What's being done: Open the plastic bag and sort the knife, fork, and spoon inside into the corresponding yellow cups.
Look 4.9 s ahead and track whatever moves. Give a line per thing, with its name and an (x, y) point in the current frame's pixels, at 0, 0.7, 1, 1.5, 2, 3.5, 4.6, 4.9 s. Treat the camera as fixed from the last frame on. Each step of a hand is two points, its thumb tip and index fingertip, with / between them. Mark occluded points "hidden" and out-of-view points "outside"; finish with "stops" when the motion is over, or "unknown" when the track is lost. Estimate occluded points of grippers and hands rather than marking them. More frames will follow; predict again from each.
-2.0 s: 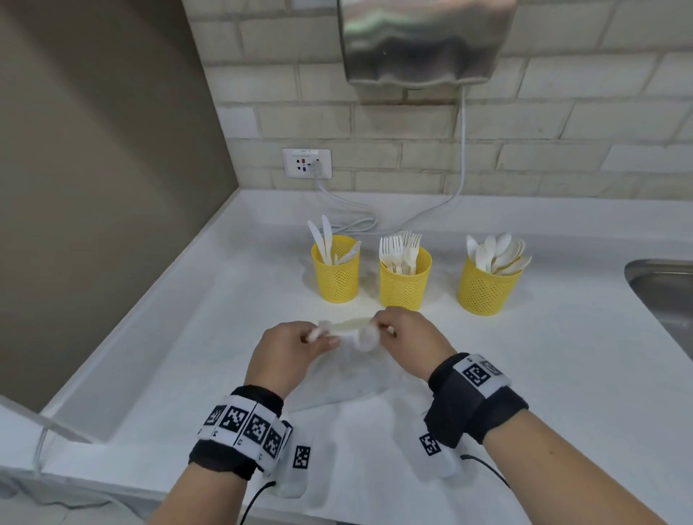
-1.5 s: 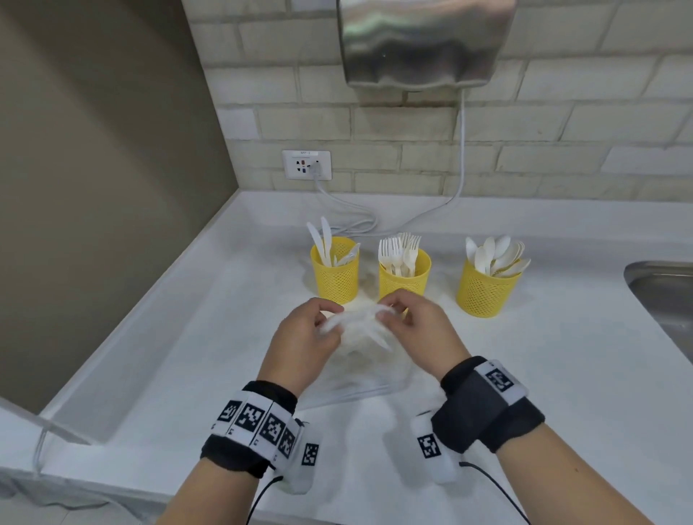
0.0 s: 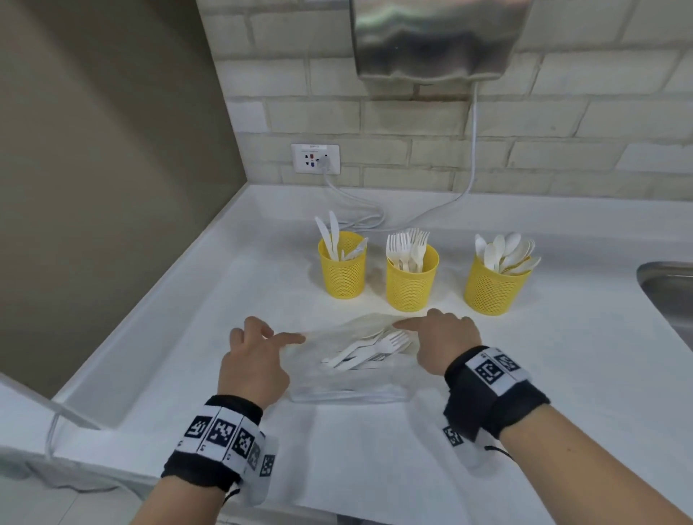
clear plastic bag: (351, 363) (352, 360) (358, 366) (353, 368) (356, 361) (363, 355) (344, 361) (344, 361)
bunch of white plastic cutlery with spoons: (368, 350) (368, 350) (368, 350) (368, 350) (359, 347) (379, 311) (341, 284) (316, 287)
left hand: (266, 372)/(303, 335) (269, 350)/(306, 336) (316, 365)/(333, 344) (330, 397)/(329, 343) (346, 393)/(339, 321) (367, 338)/(359, 324) (361, 288)/(366, 297) (337, 282)/(346, 287)
right hand: (425, 345)/(395, 320) (424, 339)/(406, 330) (400, 339)/(380, 326) (408, 354)/(384, 316) (394, 390)/(380, 318) (412, 336)/(411, 300) (345, 271)/(356, 283) (388, 220)/(388, 230)

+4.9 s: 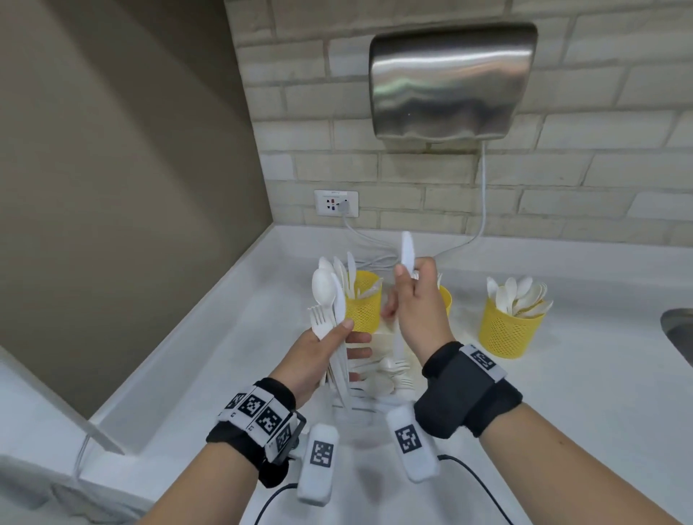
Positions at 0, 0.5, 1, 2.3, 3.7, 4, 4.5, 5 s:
bunch of white plastic cutlery with spoons: (332, 325) (304, 314) (291, 308) (339, 294) (317, 290) (318, 291) (340, 293) (374, 309)
few white plastic knives: (406, 271) (341, 329) (379, 318) (398, 270) (377, 251) (352, 275) stops
few white plastic forks: hidden hidden hidden hidden hidden hidden (356, 311) (423, 259)
left hand: (352, 320)/(361, 325) (321, 308)/(333, 323) (312, 301)/(307, 325) (341, 316)/(326, 318) (340, 307)/(327, 306) (344, 300)/(327, 304) (367, 302)/(363, 296) (339, 329)/(341, 304)
right hand: (400, 264)/(400, 273) (324, 365)/(307, 350) (368, 340)/(357, 335) (366, 259)/(370, 263) (364, 255)/(362, 262) (349, 255)/(359, 251) (357, 292)/(360, 309) (395, 256)/(403, 265)

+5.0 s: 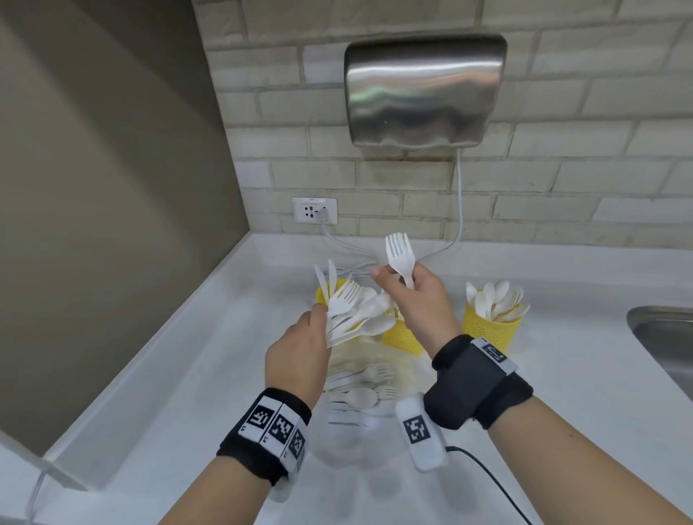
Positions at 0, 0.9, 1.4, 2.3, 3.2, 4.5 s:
bunch of white plastic cutlery with spoons: (355, 319) (360, 331) (345, 315) (336, 305) (362, 323) (514, 304)
few white plastic forks: (404, 268) (395, 271) (455, 239) (426, 263) (409, 298) (409, 298)
left hand: (320, 342)/(322, 315) (330, 344)/(331, 321) (328, 334)/(322, 326) (339, 321)/(350, 345) (378, 332)/(392, 342) (505, 324)/(506, 338)
right hand: (376, 266)/(383, 275) (377, 272)/(372, 278) (454, 221)/(454, 216) (412, 249)/(415, 264) (367, 319)/(373, 334) (500, 285)/(495, 318)

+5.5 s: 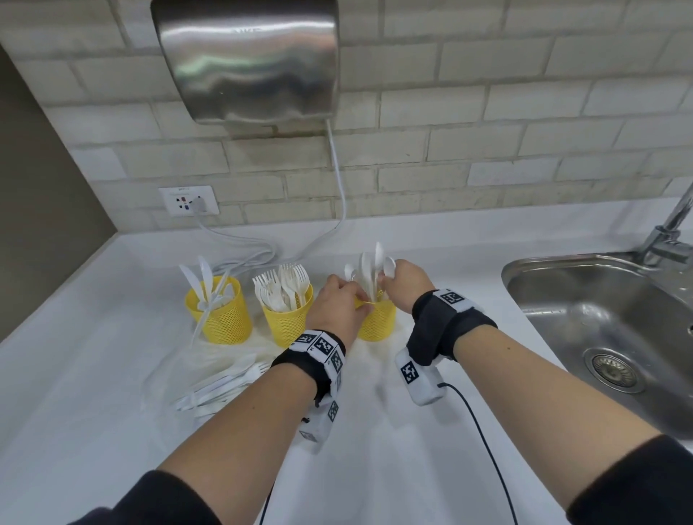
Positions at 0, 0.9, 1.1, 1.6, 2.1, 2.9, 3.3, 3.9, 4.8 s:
clear plastic bag: (211, 395) (209, 415) (216, 414) (223, 412) (236, 410) (243, 413) (224, 410) (229, 418) (214, 426)
bunch of white plastic cutlery with spoons: (222, 390) (222, 390) (222, 390) (222, 390) (237, 406) (241, 407) (219, 405) (120, 346) (153, 379)
left hand: (370, 302)/(365, 296) (194, 406)/(209, 386) (185, 439)/(192, 397) (229, 445)/(228, 387) (237, 434)/(226, 396) (234, 426)/(227, 404) (222, 422)/(215, 416) (173, 342)/(177, 347) (208, 362)/(215, 355)
right hand: (382, 276)/(386, 282) (253, 405)/(243, 392) (285, 421)/(267, 376) (271, 435)/(263, 405) (278, 422)/(275, 398) (293, 416)/(293, 401) (279, 396)/(280, 350) (242, 443)/(235, 451) (197, 343)/(197, 356)

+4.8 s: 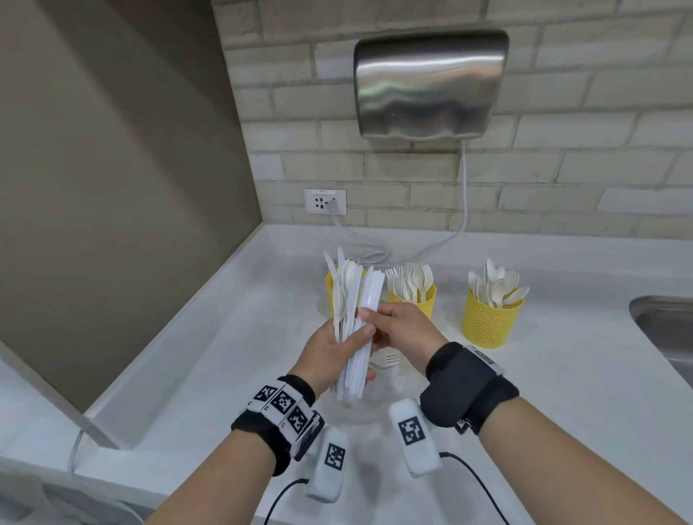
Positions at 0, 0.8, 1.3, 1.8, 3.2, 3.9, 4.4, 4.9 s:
bunch of white plastic cutlery with spoons: (352, 325) (351, 300) (313, 279) (300, 273) (330, 229) (340, 254) (362, 258) (364, 266)
stack of white plastic knives: (366, 330) (370, 318) (375, 278) (356, 244) (361, 259) (352, 258) (343, 257) (343, 257)
pair of white plastic forks: hidden hidden hidden hidden hidden (363, 233) (385, 243) (415, 241)
left hand: (374, 325)/(373, 323) (373, 316)/(371, 307) (329, 288)/(333, 296) (319, 297)/(315, 311) (336, 255)/(325, 258) (347, 277)/(348, 277) (355, 284)/(355, 270) (348, 290)/(349, 266)
right hand: (361, 310)/(355, 322) (360, 295)/(346, 300) (370, 251)/(363, 266) (348, 238)/(346, 241) (359, 253)/(363, 260) (352, 240)/(361, 228) (385, 240)/(383, 240) (396, 224)/(404, 226)

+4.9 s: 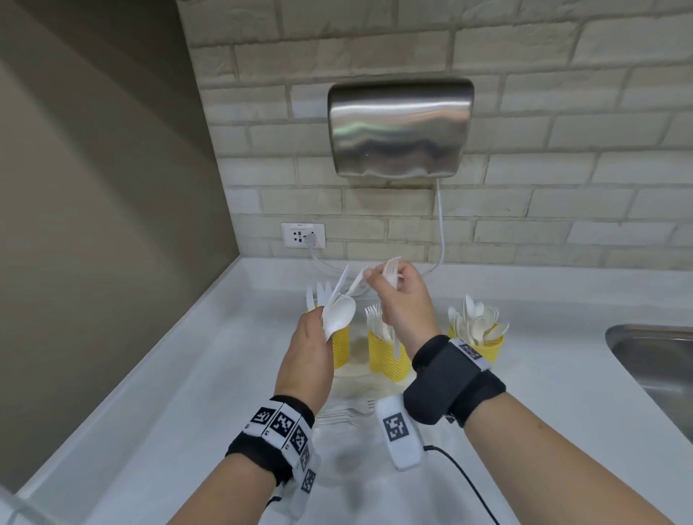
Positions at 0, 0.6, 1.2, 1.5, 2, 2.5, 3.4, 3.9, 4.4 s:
bunch of white plastic cutlery with spoons: (338, 314) (301, 329) (282, 328) (297, 318) (332, 318) (317, 294) (354, 318) (412, 320) (485, 328)
pair of white plastic forks: (392, 284) (374, 267) (339, 295) (329, 310) (390, 277) (418, 300) (406, 317) stops
single white plastic knife: (338, 287) (325, 289) (319, 298) hidden hidden hidden hidden hidden hidden
left hand: (325, 334)/(326, 308) (270, 350)/(283, 332) (241, 362)/(258, 326) (277, 355)/(283, 321) (331, 338)/(320, 340) (321, 311)/(328, 313) (365, 325)/(368, 328) (421, 336)/(417, 335) (501, 350)/(489, 341)
right hand: (371, 267)/(380, 268) (361, 256)/(360, 261) (324, 293)/(326, 285) (299, 321)/(307, 302) (387, 265)/(388, 273) (422, 293)/(416, 295) (404, 322)/(406, 322) (427, 308)/(423, 326) (484, 328)/(493, 347)

